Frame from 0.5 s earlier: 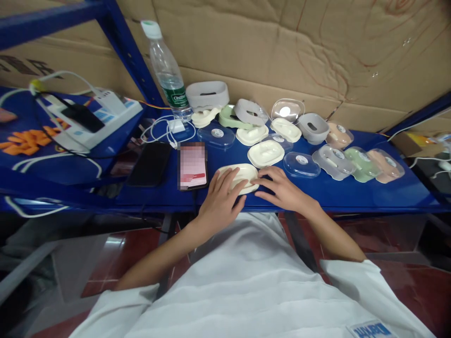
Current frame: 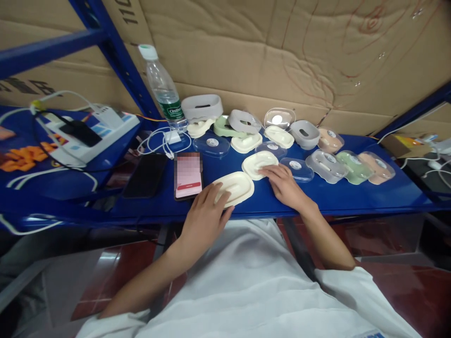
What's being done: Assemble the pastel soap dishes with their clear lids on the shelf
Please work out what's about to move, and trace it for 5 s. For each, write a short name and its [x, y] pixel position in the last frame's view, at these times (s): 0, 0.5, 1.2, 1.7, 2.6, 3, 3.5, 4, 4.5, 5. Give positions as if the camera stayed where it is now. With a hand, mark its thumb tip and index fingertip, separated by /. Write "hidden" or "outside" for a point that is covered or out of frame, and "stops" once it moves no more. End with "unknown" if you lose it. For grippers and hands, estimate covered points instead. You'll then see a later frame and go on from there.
large cream soap dish tray: [233, 190] [240, 191] [240, 187] [237, 186] [241, 190] [240, 192] [240, 190] [240, 189] [244, 194] [245, 192]
grey slotted soap dish: [245, 121] [245, 121] [245, 121] [245, 121] [243, 122] [240, 118] [267, 144] [272, 182] [244, 188] [245, 188]
left hand: [229, 206]/[230, 196] [237, 209]/[240, 204] [237, 203]/[237, 183] [233, 202]/[238, 197] [234, 205]/[234, 201] [235, 207]/[234, 206] [234, 205]/[234, 204] [234, 204]/[235, 199] [236, 205]/[239, 194] [237, 205]/[238, 197]
right hand: [274, 179]/[258, 169] [265, 179]/[255, 173] [270, 174]/[260, 170] [270, 170]/[264, 166] [247, 140]/[240, 127] [244, 122]/[238, 118] [281, 147]/[278, 137] [275, 197]/[268, 189] [256, 207]/[247, 192] [265, 205]/[255, 188]

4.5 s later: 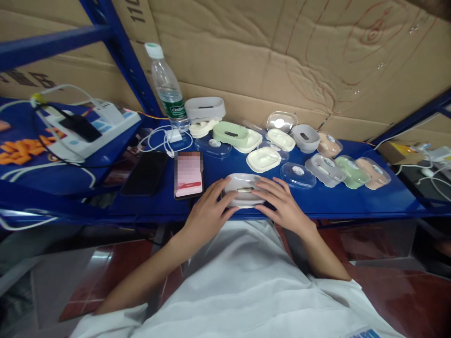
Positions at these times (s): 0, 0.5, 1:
right hand: [256, 208]/[247, 193] [265, 207]/[256, 190] [275, 159]/[271, 144]

